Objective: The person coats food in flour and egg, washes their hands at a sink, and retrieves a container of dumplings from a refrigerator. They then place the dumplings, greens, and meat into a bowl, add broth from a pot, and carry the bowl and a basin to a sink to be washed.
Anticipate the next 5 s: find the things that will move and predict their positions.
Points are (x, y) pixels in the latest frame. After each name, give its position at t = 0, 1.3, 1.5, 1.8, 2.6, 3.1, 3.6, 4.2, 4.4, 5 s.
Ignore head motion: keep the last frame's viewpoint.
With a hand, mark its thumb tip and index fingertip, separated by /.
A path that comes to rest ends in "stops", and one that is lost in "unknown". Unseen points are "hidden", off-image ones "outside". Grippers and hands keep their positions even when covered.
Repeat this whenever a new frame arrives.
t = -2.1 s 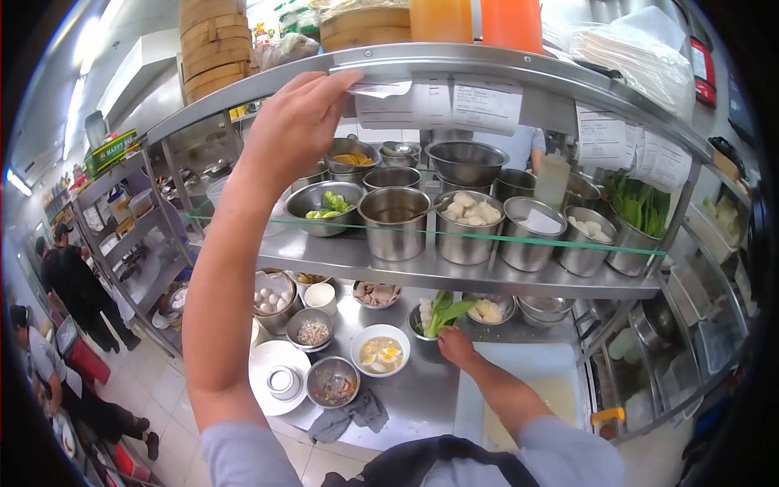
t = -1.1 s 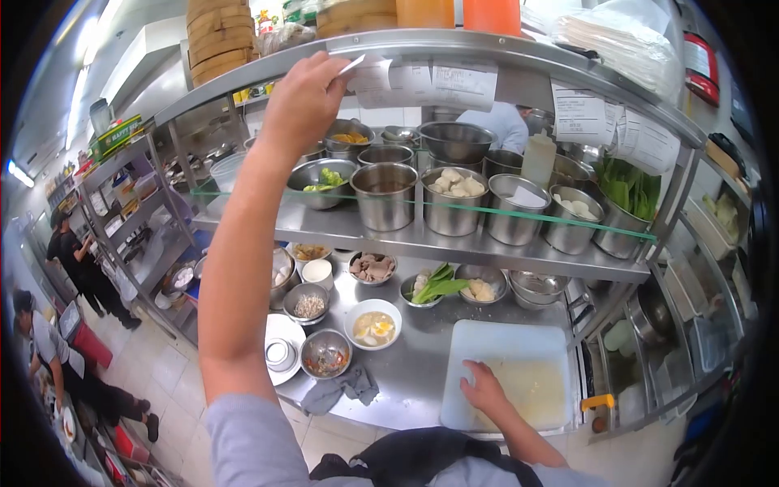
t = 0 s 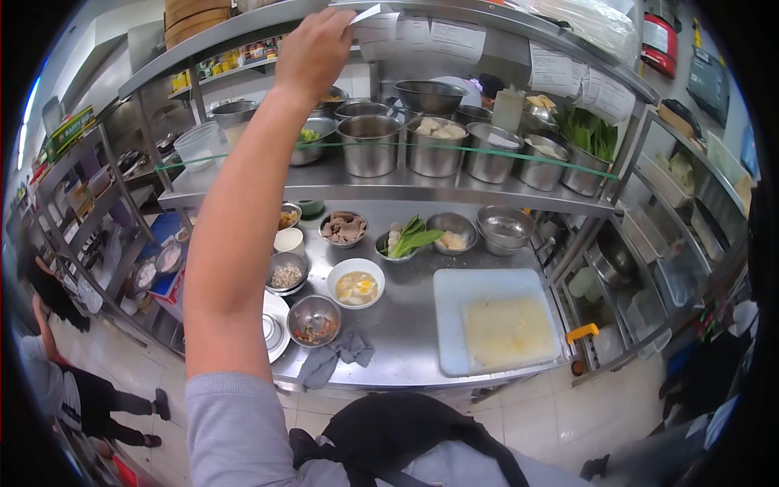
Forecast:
white paper bowl of rice: (218, 290) (218, 290) (218, 290) (218, 290) (218, 290) (218, 290) (205, 289) (453, 323) (499, 326) (503, 321)
left hand: (354, 25)/(351, 17) (362, 106)/(362, 67) (371, 306)/(366, 299) (307, 342)/(311, 349) (263, 383)/(271, 386) (208, 320)/(212, 329) (193, 295)/(194, 300) (424, 315)/(417, 321) (480, 316)/(472, 321) (585, 213)/(573, 198)
right hand: (475, 445)/(474, 445) (477, 427)/(478, 427) (466, 417)/(468, 420) (391, 353)/(397, 360) (351, 350)/(355, 356) (387, 389)/(394, 393) (413, 407)/(420, 410) (533, 423)/(533, 426) (557, 413)/(557, 417) (610, 361)/(609, 364)

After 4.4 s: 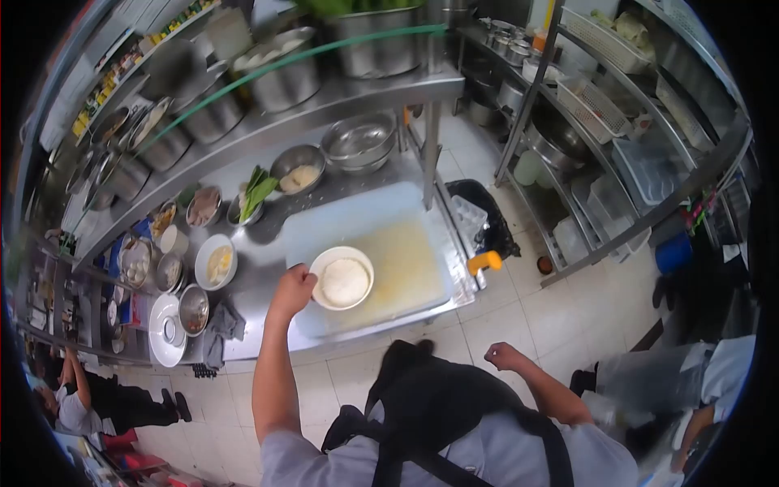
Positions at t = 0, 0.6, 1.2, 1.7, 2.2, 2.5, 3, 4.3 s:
metal bowl-gripper tongs: hidden (439, 80) (454, 26) (446, 40) (430, 38) (424, 21) outside outside
left hand: (308, 274)/(304, 280) (461, 91)/(435, 76) (430, 11)/(445, 15) (449, 41)/(444, 45) (435, 37)/(432, 40) (428, 20)/(426, 23) outside outside
right hand: (484, 356)/(487, 359) (563, 276)/(564, 278) (514, 147)/(514, 151) (448, 21)/(444, 23) outside outside outside outside

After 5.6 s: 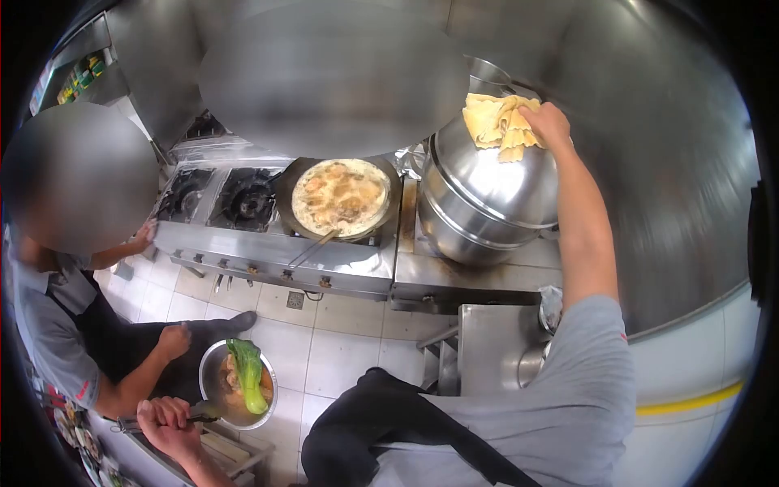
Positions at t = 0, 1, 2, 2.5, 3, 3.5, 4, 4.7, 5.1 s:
metal bowl-gripper tongs: (168, 421) outside hidden hidden hidden hidden hidden hidden hidden
steel steaming bowl: (237, 384) outside hidden hidden hidden hidden hidden hidden hidden
steamed bok choy: (248, 375) outside hidden hidden hidden hidden hidden hidden hidden
portion of steamed meat with mushroom: (230, 381) outside hidden hidden hidden hidden hidden hidden hidden
left hand: (141, 401)/(158, 422) outside unknown
right hand: (522, 110)/(541, 115) (294, 351)/(293, 347) outside unknown

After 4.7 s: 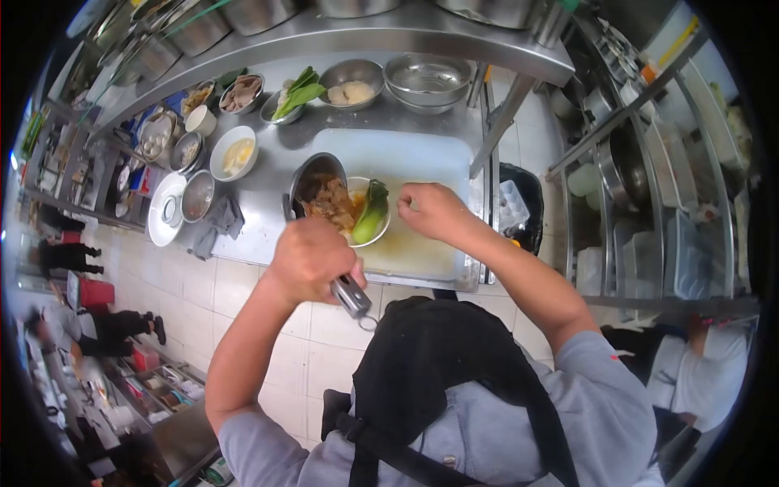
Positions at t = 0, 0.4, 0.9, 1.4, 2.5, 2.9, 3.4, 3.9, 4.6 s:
white paper bowl of rice: (363, 212) (363, 212) (363, 212) (363, 212) (381, 201) (304, 224) (164, 337) (126, 383) (109, 387)
metal bowl-gripper tongs: (329, 270) (357, 281) (352, 278) (362, 280) (241, 260) (154, 322) (126, 440) (141, 474) (131, 465)
steel steaming bowl: (320, 195) (337, 195) (335, 185) (349, 183) (318, 179) (193, 256) (116, 401) (128, 443) (127, 447)
steamed bok choy: (371, 212) (371, 212) (371, 212) (371, 212) (395, 197) (324, 215) (170, 326) (124, 373) (107, 381)
portion of steamed meat with mushroom: (331, 206) (357, 207) (367, 208) (367, 208) (375, 202) (281, 235) (152, 353) (121, 390) (106, 391)
left hand: (359, 268)/(338, 271) (380, 295)/(366, 288) (378, 293)/(367, 288) (382, 297)/(376, 292) (250, 229)/(263, 243) (143, 314)/(160, 324) (121, 439)/(131, 441) (138, 480)/(145, 478) (130, 471)/(133, 469)
right hand: (403, 206)/(408, 206) (425, 208)/(427, 208) (415, 220)/(416, 221) (405, 218)/(408, 222) (406, 185)/(421, 193) (334, 202)/(347, 207) (164, 316)/(166, 316) (119, 367)/(118, 364) (105, 378)/(106, 377)

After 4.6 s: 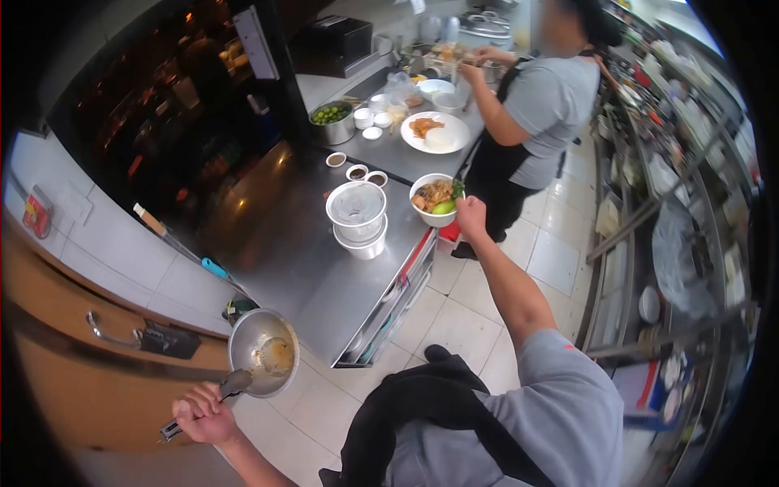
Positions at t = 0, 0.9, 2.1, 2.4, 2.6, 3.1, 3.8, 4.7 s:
metal bowl-gripper tongs: (204, 405) outside hidden hidden hidden hidden hidden hidden
steel steaming bowl: (263, 353) outside hidden hidden hidden hidden hidden hidden
left hand: (181, 404)/(197, 418) outside unknown
right hand: (457, 201)/(460, 210) (404, 351)/(407, 350) outside outside outside unknown

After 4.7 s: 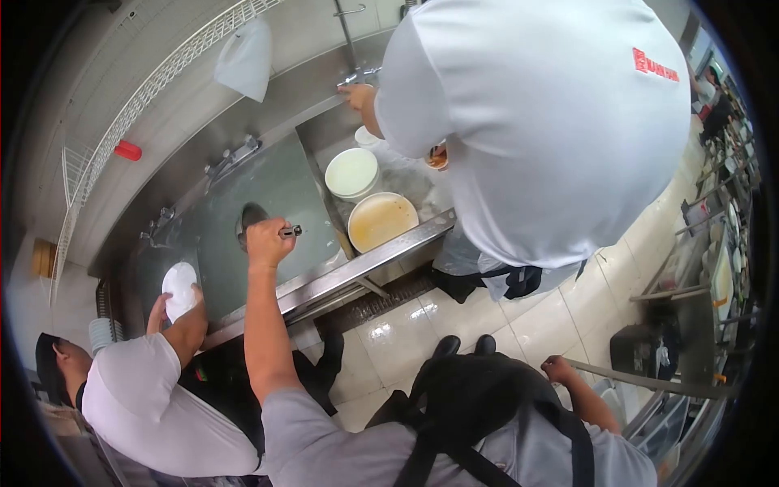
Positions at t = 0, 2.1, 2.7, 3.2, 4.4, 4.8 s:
metal bowl-gripper tongs: (282, 233) (674, 214) (724, 203) (728, 210) hidden hidden
steel steaming bowl: (252, 226) (687, 230) (718, 231) (728, 269) stops
left hand: (290, 230)/(288, 228) (679, 210)/(669, 214) (726, 204)/(723, 204) (731, 216)/(729, 215) (731, 257)/(727, 258) (721, 237)/(718, 237)
right hand: (542, 369)/(544, 367) (681, 238)/(674, 246) (711, 246)/(710, 246) (727, 274)/(726, 276) unknown

